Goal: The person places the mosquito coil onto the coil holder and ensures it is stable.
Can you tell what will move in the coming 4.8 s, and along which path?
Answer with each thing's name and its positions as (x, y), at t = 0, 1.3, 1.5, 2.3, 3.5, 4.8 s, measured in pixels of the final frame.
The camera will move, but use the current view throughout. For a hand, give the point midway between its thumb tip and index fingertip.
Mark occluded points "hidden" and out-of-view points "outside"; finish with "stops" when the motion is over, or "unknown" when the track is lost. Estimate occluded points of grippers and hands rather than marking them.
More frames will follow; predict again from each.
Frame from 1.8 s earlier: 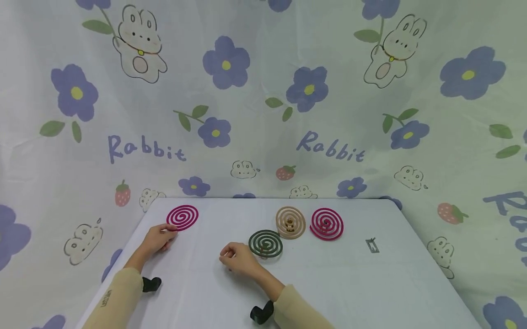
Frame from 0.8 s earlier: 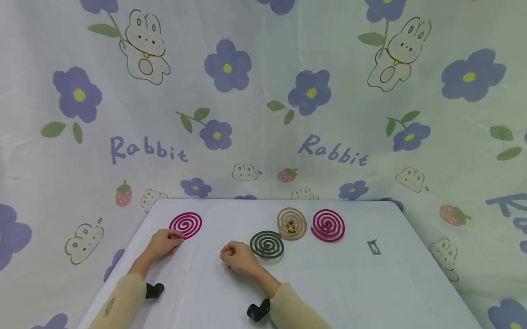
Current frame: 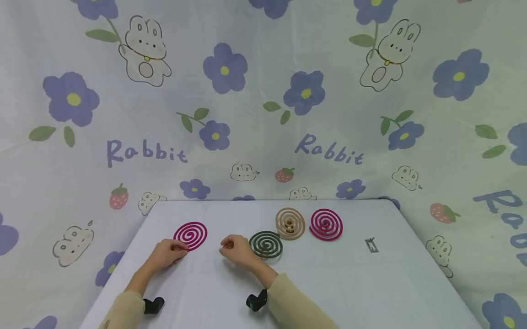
magenta mosquito coil: (190, 236) (208, 245) (207, 245) (207, 246) (207, 247) (206, 240)
left hand: (179, 255) (193, 264) (190, 262) (182, 249) (186, 250) (185, 240)

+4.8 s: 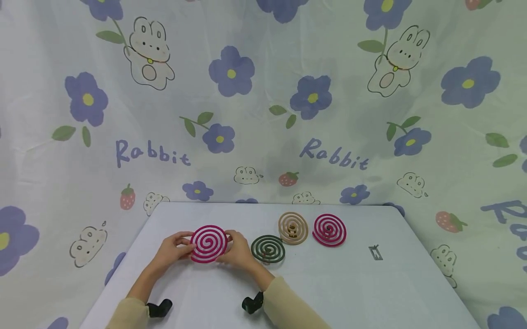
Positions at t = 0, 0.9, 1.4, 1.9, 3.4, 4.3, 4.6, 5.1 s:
magenta mosquito coil: (208, 243) (222, 233) (230, 234) (240, 235) (282, 238) (315, 236) (327, 238) (343, 237)
left hand: (188, 243) (199, 234) (208, 235) (218, 234) (263, 235) (298, 232) (310, 232) (325, 233)
right hand: (213, 248) (228, 232) (238, 230) (246, 232) (286, 235) (321, 233) (332, 234) (349, 234)

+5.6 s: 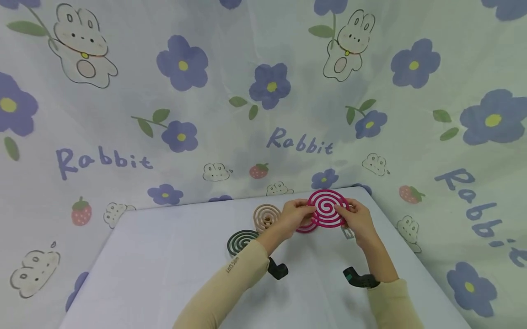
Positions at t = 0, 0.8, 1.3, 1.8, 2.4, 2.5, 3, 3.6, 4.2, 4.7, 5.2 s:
magenta mosquito coil: (328, 208) (352, 202) (351, 209) (351, 214) (349, 220) (349, 221) (349, 224) stops
left hand: (312, 207) (337, 200) (338, 205) (337, 211) (335, 218) (335, 220) (336, 224) stops
right hand: (335, 205) (359, 199) (360, 207) (360, 211) (355, 217) (355, 218) (354, 222) stops

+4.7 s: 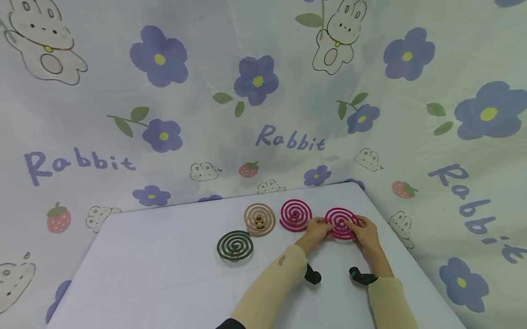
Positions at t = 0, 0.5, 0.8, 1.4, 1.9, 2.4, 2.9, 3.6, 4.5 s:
left hand: (330, 225) (329, 226) (330, 226) (329, 226) (328, 227) (326, 237) (322, 245) (303, 251) (221, 236)
right hand: (348, 220) (347, 221) (346, 221) (346, 221) (346, 221) (349, 225) (352, 229) (355, 224) (332, 204)

